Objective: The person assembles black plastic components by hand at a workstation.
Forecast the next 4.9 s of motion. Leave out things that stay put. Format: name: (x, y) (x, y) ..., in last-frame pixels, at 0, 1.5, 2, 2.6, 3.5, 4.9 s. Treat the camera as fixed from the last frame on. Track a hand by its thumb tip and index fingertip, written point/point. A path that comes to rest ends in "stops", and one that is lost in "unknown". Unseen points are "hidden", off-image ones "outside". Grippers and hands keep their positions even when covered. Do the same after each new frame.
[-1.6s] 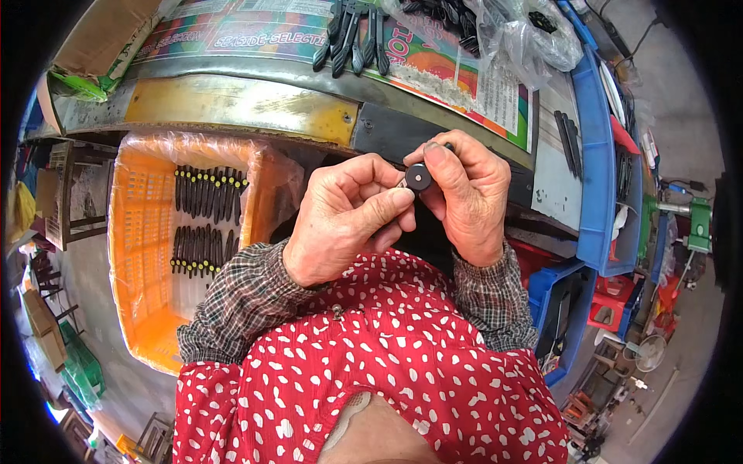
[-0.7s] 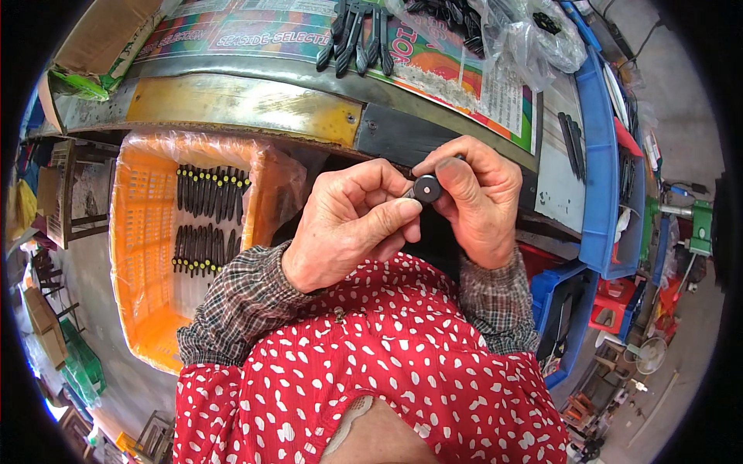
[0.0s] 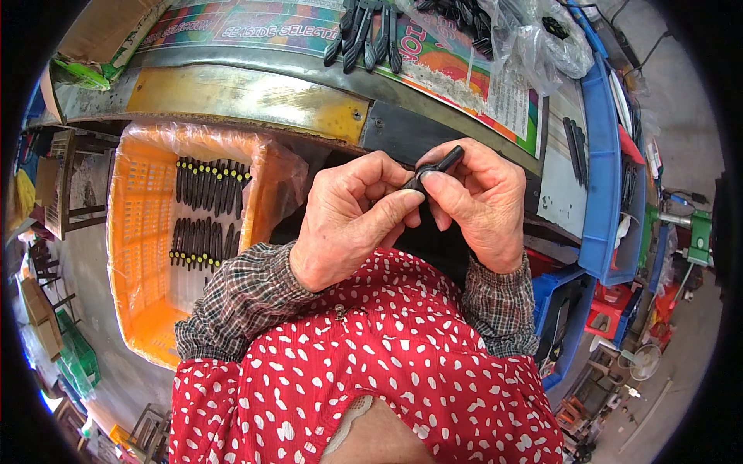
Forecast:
right hand: (423, 176)/(422, 160) (423, 179)/(421, 163) (435, 167)/(430, 166) (418, 182)/(420, 166) (422, 188)/(422, 172) (410, 184)/(415, 173)

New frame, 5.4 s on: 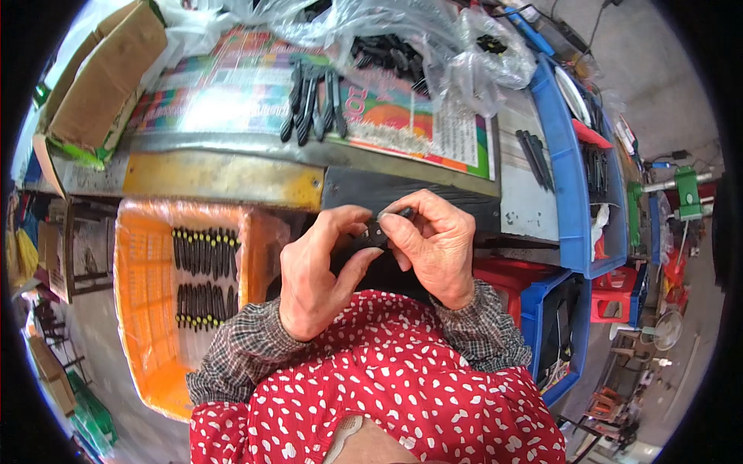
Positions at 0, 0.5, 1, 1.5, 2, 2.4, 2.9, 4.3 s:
black plastic compass body: (374, 231) (396, 201) (368, 180) (370, 179) (368, 181) (370, 172) (383, 191) (396, 199)
small black cap with yellow-green center: hidden hidden hidden hidden (496, 40) (454, 124) (403, 194) (411, 204)
left hand: (367, 250)/(361, 217) (377, 226)/(388, 196) (355, 206)/(358, 176) (352, 202)/(360, 174) (351, 203)/(358, 174) (359, 195)/(361, 172) (372, 211)/(375, 192) (383, 220)/(388, 200)
right hand: (386, 220)/(387, 220) (424, 181)/(424, 180) (497, 44)/(501, 44) (483, 51)/(488, 48) (500, 39)/(499, 38) (459, 128)/(455, 109) (400, 212)/(406, 181) (403, 223)/(415, 189)

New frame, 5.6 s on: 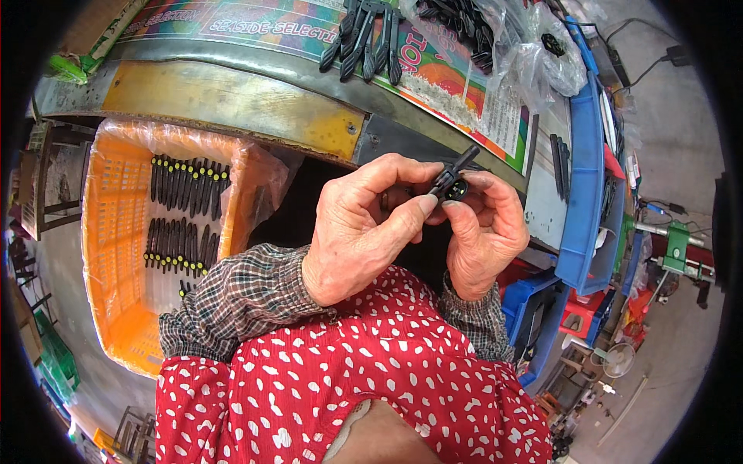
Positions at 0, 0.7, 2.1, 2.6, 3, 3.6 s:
right hand: (446, 204)/(467, 173) (443, 199)/(468, 175) (456, 178)/(452, 176) (454, 181)/(456, 180) (451, 188)/(453, 182) (449, 199)/(446, 183)

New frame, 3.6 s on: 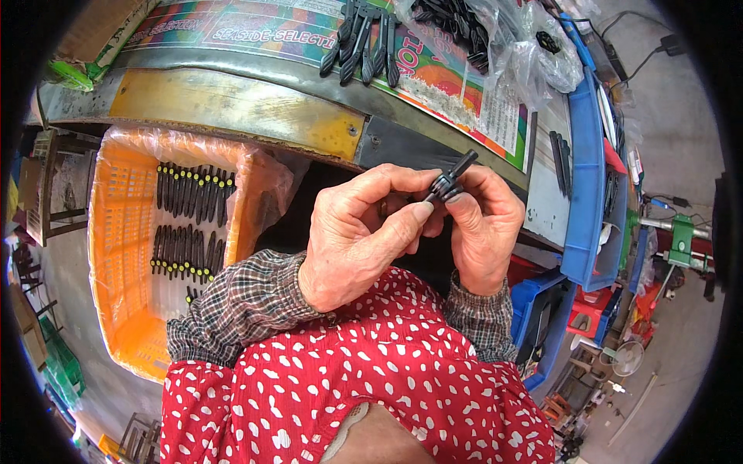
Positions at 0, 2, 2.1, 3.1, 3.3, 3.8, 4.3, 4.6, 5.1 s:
black plastic compass body: (445, 184) (431, 204) (433, 200) (430, 194) (432, 193) (438, 194) (437, 197) (439, 200) (440, 204)
small black cap with yellow-green center: (453, 193) hidden hidden (437, 198) (438, 199) (442, 200) (447, 201) (446, 205) (447, 209)
left hand: (424, 211)/(438, 180) (410, 222)/(424, 201) (412, 221)/(424, 199) (409, 219)/(424, 192) (412, 220)/(426, 191) (418, 221)/(430, 192) (418, 222)/(432, 194) (417, 225)/(429, 195) (414, 229)/(428, 201)
right hand: (450, 195)/(447, 180) (437, 216)/(459, 199) (436, 215)/(457, 199) (422, 207)/(450, 192) (426, 203)/(450, 193) (434, 198)/(452, 199) (449, 209)/(473, 162) (459, 198)/(489, 146) (464, 197)/(497, 137)

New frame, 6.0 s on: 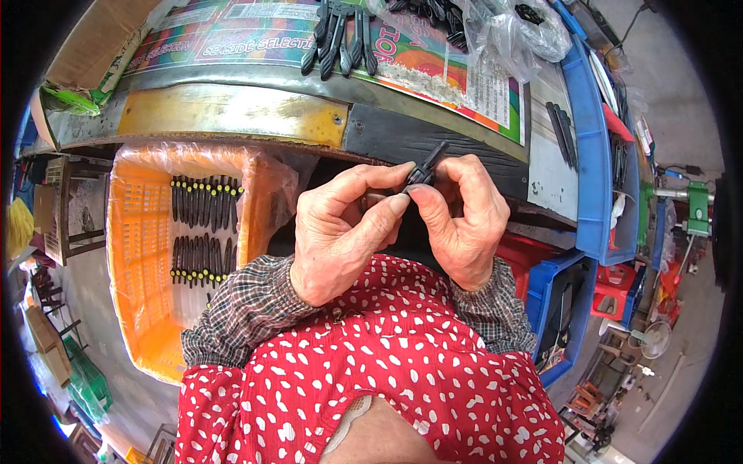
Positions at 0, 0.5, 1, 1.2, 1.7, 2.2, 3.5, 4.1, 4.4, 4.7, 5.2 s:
black plastic compass body: (419, 176) (415, 172) (414, 176) (415, 173) (417, 173) (401, 169) (363, 164) (355, 170) (270, 188) (275, 185) (316, 183)
left hand: (398, 207)/(410, 174) (399, 201)/(408, 168) (394, 206)/(405, 170) (396, 205)/(407, 170) (397, 200)/(404, 166) (378, 201)/(374, 172) (335, 201)/(327, 171) (332, 206)/(322, 177) (273, 209)/(264, 174) (269, 214)/(259, 170) (309, 217)/(309, 178)
right hand: (408, 186)/(435, 175) (406, 182)/(431, 168) (405, 182)/(429, 167) (405, 178)/(431, 169) (407, 177)/(432, 165) (420, 164)/(426, 146) (390, 148)/(391, 138) (379, 153)/(381, 142) (371, 161)/(373, 152) (300, 208)/(304, 184) (307, 194)/(325, 172)

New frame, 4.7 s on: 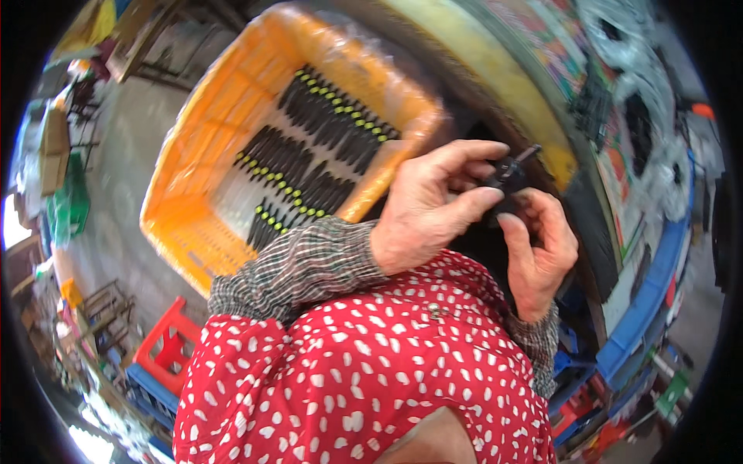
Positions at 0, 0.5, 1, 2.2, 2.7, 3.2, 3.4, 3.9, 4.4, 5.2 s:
black plastic compass body: (506, 176) (542, 206) (536, 213) (391, 187) (246, 188) (255, 206) stops
left hand: (492, 198)/(501, 152) (524, 228)/(537, 196) (523, 233)/(533, 202) (395, 195)/(390, 159) (253, 178)/(246, 165) (256, 207)/(255, 190) (257, 209)/(253, 191) (252, 208)/(249, 195) stops
right hand: (508, 210)/(525, 194) (533, 209)/(548, 202) (542, 213)/(543, 204) (424, 226)/(423, 213) (440, 219)/(441, 201) (451, 215)/(453, 198) stops

